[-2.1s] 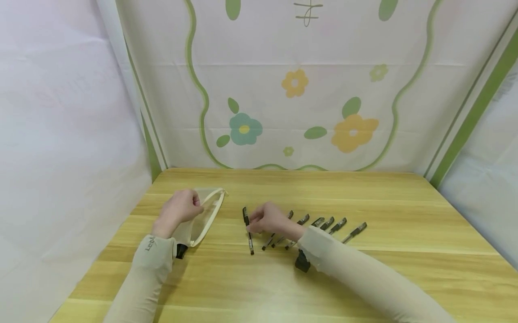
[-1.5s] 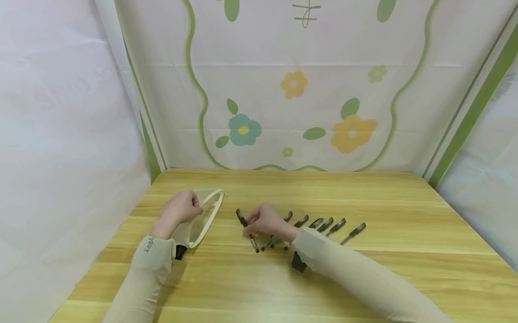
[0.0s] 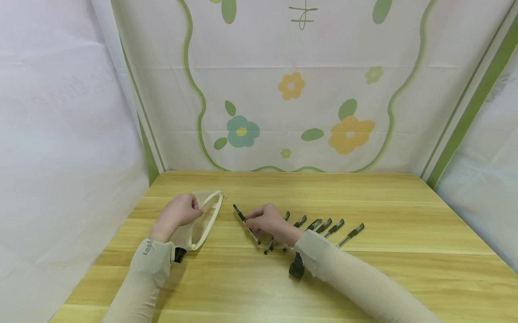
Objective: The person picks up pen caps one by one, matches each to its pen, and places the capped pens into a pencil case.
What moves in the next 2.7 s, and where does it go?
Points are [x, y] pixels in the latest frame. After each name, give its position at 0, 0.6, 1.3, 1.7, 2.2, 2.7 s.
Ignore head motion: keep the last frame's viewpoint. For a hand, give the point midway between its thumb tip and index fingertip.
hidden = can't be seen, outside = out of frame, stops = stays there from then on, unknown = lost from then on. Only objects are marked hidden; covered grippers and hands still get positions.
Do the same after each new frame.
cream mesh pencil case: [199, 221] [208, 223] [211, 225] stops
black gel pen: [247, 224] [237, 222] [228, 222] [220, 222] hidden hidden
left hand: [195, 214] [207, 215] [212, 216] [211, 215] [208, 210] [209, 210]
right hand: [244, 223] [235, 222] [227, 221] [223, 221] [249, 210] [290, 211]

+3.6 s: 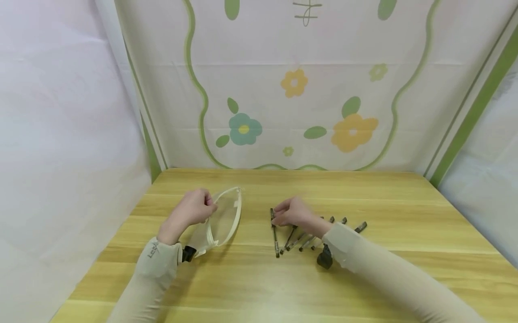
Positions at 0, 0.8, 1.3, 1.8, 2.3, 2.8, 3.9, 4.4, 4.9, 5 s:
black gel pen: [274, 233] [269, 234] [269, 235] [267, 230] [262, 227] [252, 223] hidden hidden hidden hidden
right hand: [274, 218] [262, 229] [262, 230] [261, 224] [258, 222] [249, 218] [243, 210] [288, 201] [308, 207] [308, 208]

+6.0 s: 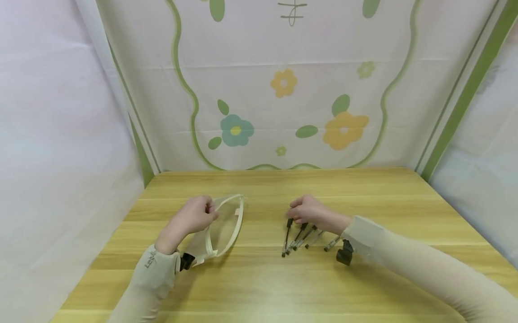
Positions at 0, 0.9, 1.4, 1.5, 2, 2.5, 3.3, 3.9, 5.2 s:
black gel pen: [287, 233] [287, 234] [277, 235] [276, 237] [269, 240] [273, 238] [259, 232] [243, 234] [214, 226]
right hand: [288, 212] [285, 219] [275, 230] [273, 232] [268, 241] [270, 240] [256, 232] [241, 232] [235, 219]

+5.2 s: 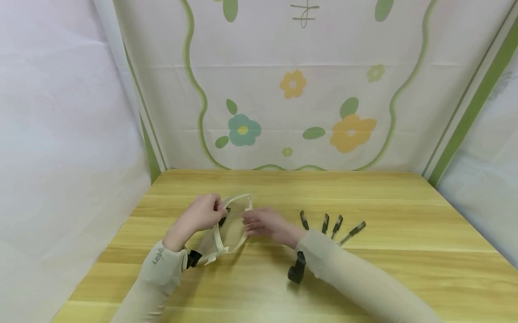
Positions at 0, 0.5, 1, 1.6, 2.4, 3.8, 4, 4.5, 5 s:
black gel pen: [308, 234] [308, 234] [308, 234] [309, 234] [306, 235] [285, 219] [282, 219] [262, 225] [244, 226]
right hand: [242, 218] [302, 217] [314, 228] [308, 229] [300, 235] [279, 214] [277, 214] [258, 220] [243, 219]

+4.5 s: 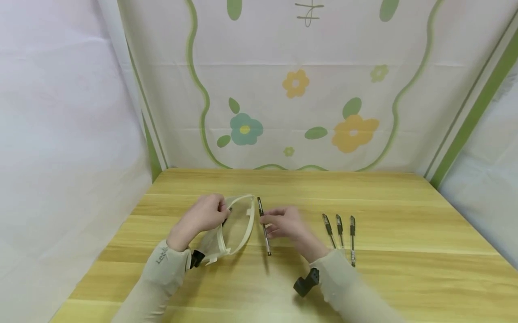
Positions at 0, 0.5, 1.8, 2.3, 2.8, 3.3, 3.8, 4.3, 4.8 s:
black gel pen: [264, 226] [246, 226] [237, 225] [230, 229] [230, 229] hidden hidden hidden hidden
black gel pen: [333, 239] [333, 239] [333, 239] [333, 239] [333, 239] [333, 239] [333, 239] [332, 240] [322, 242]
right hand: [260, 220] [245, 220] [242, 221] [242, 221] [245, 217] [285, 220] [333, 230] [329, 239] [317, 241]

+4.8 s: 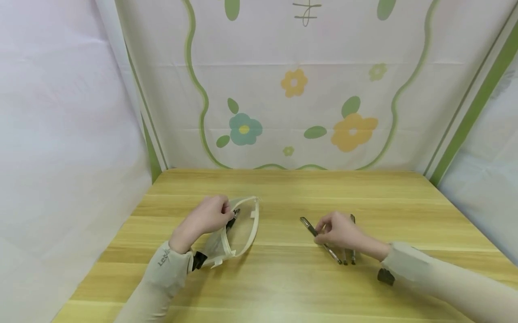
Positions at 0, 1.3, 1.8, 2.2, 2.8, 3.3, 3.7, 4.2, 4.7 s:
black gel pen: [321, 240] [318, 241] [318, 240] [316, 236] [310, 235] [290, 231] [284, 216] [277, 221] [257, 231]
right hand: [317, 240] [314, 241] [314, 240] [313, 235] [306, 234] [286, 229] [281, 215] [273, 220] [254, 228]

